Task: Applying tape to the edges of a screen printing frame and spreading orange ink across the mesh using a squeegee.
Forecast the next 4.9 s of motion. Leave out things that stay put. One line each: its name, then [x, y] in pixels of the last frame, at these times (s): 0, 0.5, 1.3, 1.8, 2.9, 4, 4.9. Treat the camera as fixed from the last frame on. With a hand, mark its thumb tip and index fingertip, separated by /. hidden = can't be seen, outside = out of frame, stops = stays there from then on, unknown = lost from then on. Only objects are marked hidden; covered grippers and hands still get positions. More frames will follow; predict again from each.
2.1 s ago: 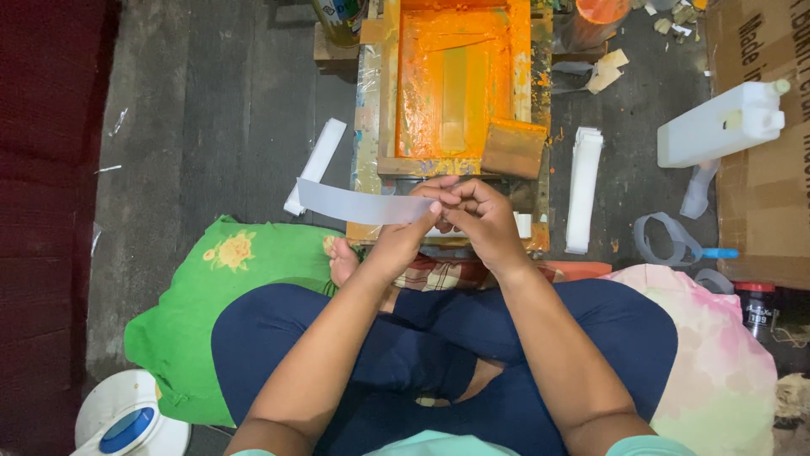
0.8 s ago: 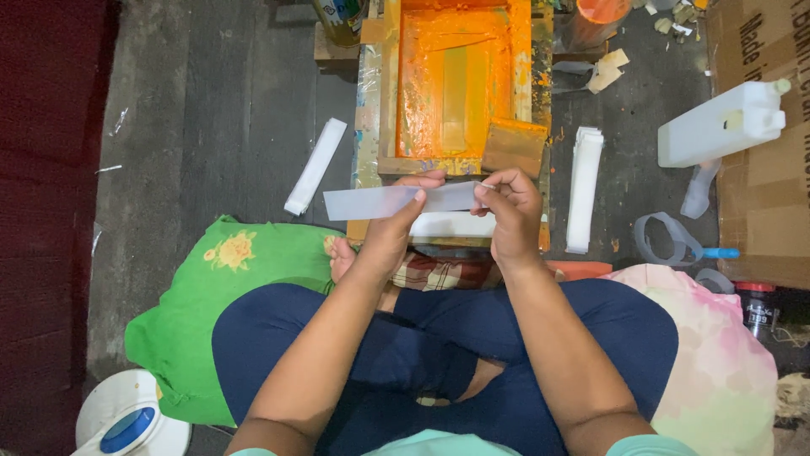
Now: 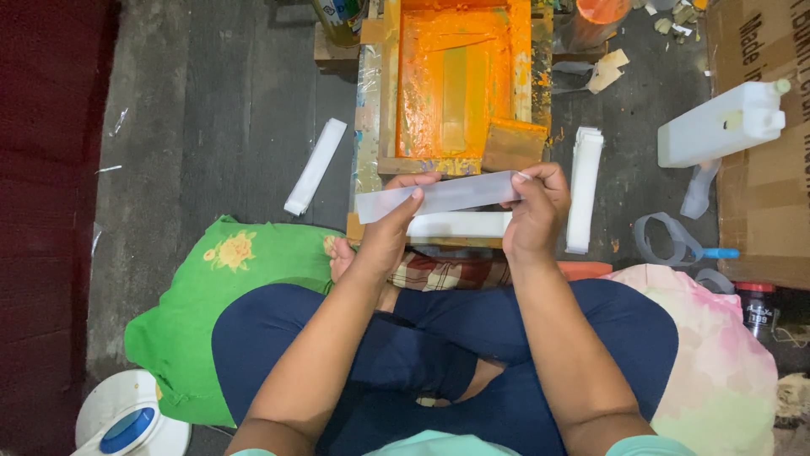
translucent white strip: [438, 196] [456, 194] [464, 191] [463, 190] [431, 172] [419, 160] [413, 207]
left hand: [420, 186]/[430, 179] [422, 187]/[430, 178] [417, 186]/[424, 177] [415, 184]/[421, 176] [413, 187]/[406, 170] [418, 188]/[415, 171] [410, 208]/[408, 184]
right hand: [518, 177]/[527, 177] [534, 174]/[543, 175] [545, 173]/[554, 173] [542, 172]/[553, 175] [502, 175]/[515, 172] [429, 217]/[433, 223] [492, 178]/[505, 146]

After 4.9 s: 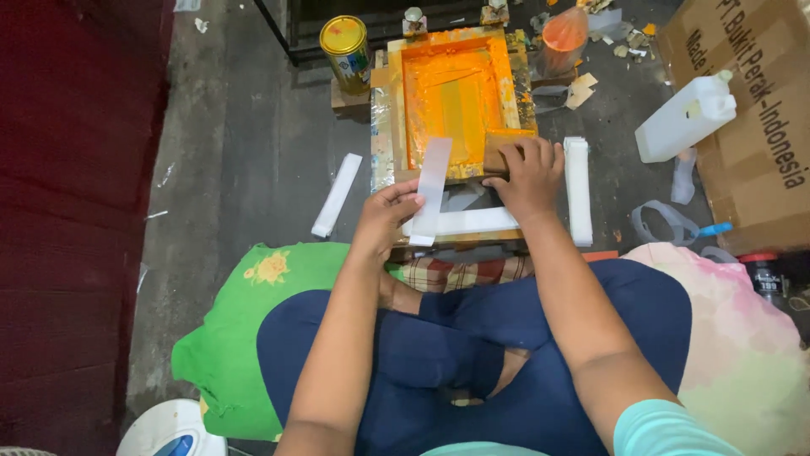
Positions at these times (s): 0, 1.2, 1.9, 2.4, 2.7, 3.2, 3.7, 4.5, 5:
translucent white strip: [430, 190] [456, 119] [457, 115] [455, 118] [455, 118] hidden hidden hidden hidden
wooden screen printing frame with orange ink: [454, 104] [450, 49] [451, 49] [451, 52] [450, 61] [452, 95] [452, 102] stops
wooden squeegee: [509, 152] [523, 37] [520, 37] [519, 40] [517, 58] [506, 133] [507, 145] [506, 163] [488, 126]
left hand: [426, 201]/[422, 184] [459, 166]/[446, 150] [484, 206]/[469, 174] [476, 211]/[463, 183] [484, 168]/[484, 159] [445, 172]/[437, 150] [452, 176]/[426, 147] [448, 188]/[413, 165] [436, 175]/[406, 159]
right hand: [493, 180]/[501, 150] [495, 81]/[518, 38] [491, 82]/[513, 43] [491, 86]/[515, 46] [493, 103]/[512, 61] [488, 172]/[479, 129] [482, 185]/[474, 127] [485, 191]/[477, 139] [485, 136]/[482, 132]

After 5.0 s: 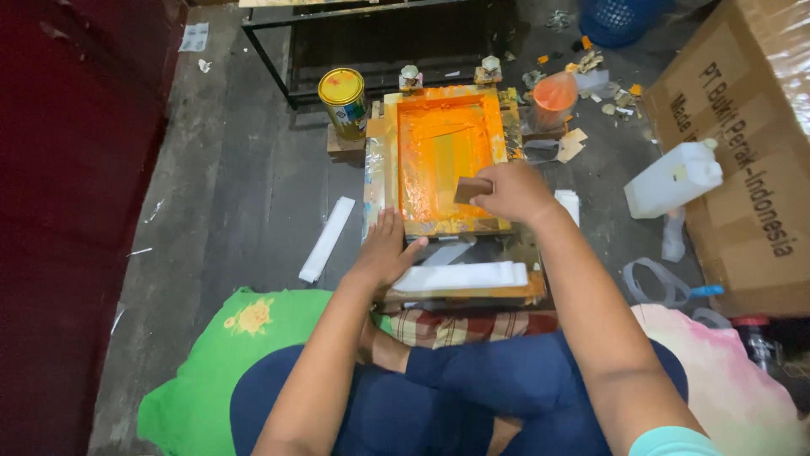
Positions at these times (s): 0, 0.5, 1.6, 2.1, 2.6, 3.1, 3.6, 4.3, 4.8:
wooden squeegee: [481, 191] [466, 156] [463, 193] [460, 172] [463, 204] [463, 190] [461, 174] [465, 220] [466, 201]
left hand: [428, 237]/[398, 216] [425, 185]/[397, 164] [425, 233]/[398, 211] [424, 192]/[399, 173] [421, 218]/[399, 194] [423, 229]/[398, 205] [422, 194]/[400, 173] [425, 247]/[400, 218] [426, 226]/[400, 200]
right hand: [479, 200]/[475, 195] [472, 167]/[457, 152] [467, 199]/[455, 187] [462, 183]/[452, 166] [463, 214]/[452, 198] [465, 198]/[455, 184] [463, 186]/[450, 167] [465, 231]/[452, 212] [469, 204]/[459, 199]

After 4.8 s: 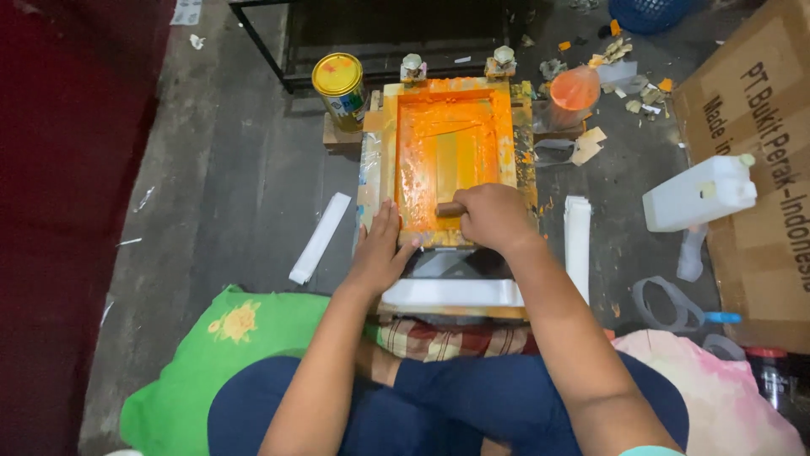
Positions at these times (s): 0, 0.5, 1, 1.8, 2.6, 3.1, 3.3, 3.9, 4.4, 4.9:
wooden squeegee: [466, 210] [466, 184] [464, 200] [460, 218] [460, 218] [460, 217] stops
left hand: [421, 238]/[395, 205] [426, 231]/[395, 194] [427, 235]/[392, 197] [425, 266]/[393, 219] stops
right hand: [469, 215]/[459, 207] [469, 196]/[459, 180] [467, 210]/[467, 212] [461, 226]/[462, 228] [455, 225]/[457, 227] stops

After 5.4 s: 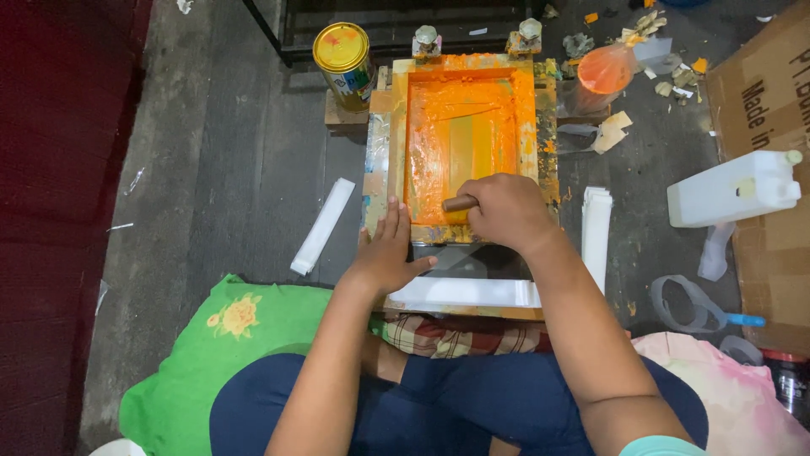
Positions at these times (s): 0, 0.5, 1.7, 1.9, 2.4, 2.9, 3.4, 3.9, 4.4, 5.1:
wooden squeegee: [473, 200] [474, 190] [479, 187] [476, 198] [475, 212] [480, 167] [476, 197] [469, 216] [475, 163] [475, 205]
left hand: [435, 260]/[401, 208] [434, 259]/[401, 209] [433, 240]/[402, 193] [432, 251]/[402, 202] [431, 265]/[403, 216] [430, 220]/[401, 181] [431, 248]/[404, 197] [426, 261]/[403, 216] [426, 236]/[403, 192] [428, 258]/[405, 216]
right hand: [474, 209]/[473, 212] [477, 198]/[466, 195] [482, 200]/[473, 189] [479, 214]/[472, 204] [476, 222]/[472, 220] [485, 179]/[473, 160] [478, 212]/[464, 189] [473, 227]/[468, 222] [486, 176]/[472, 156] [486, 220]/[465, 195]

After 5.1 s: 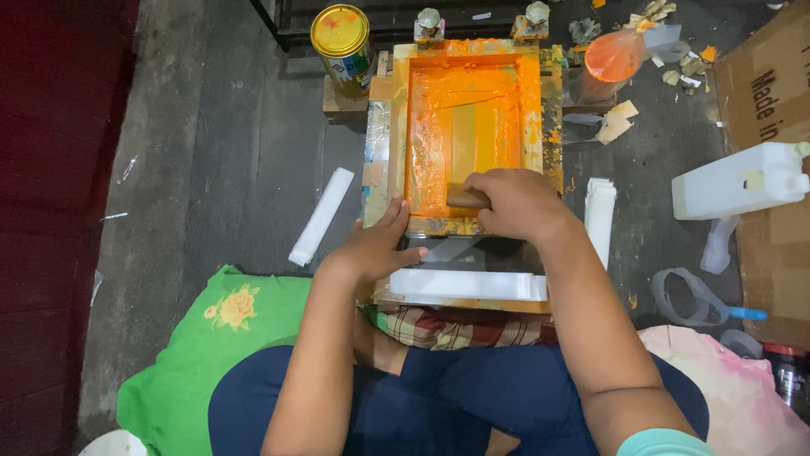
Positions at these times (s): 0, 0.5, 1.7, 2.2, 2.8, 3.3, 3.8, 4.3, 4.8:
wooden squeegee: [478, 196] [475, 174] [480, 181] [475, 167] [474, 209] [481, 164] [481, 172] [478, 181] [473, 161]
left hand: [430, 250]/[406, 208] [425, 235]/[406, 190] [419, 250]/[400, 205] [427, 217]/[403, 177] [429, 258]/[407, 212] [429, 236]/[407, 190] [432, 230]/[407, 181] [425, 261]/[403, 211] [427, 222]/[401, 178]
right hand: [489, 212]/[468, 186] [483, 187]/[471, 176] [487, 191]/[474, 181] [477, 185]/[467, 162] [479, 216]/[471, 217] [492, 171]/[476, 160] [486, 187]/[471, 168] [485, 189]/[476, 190] [480, 176]/[465, 157]

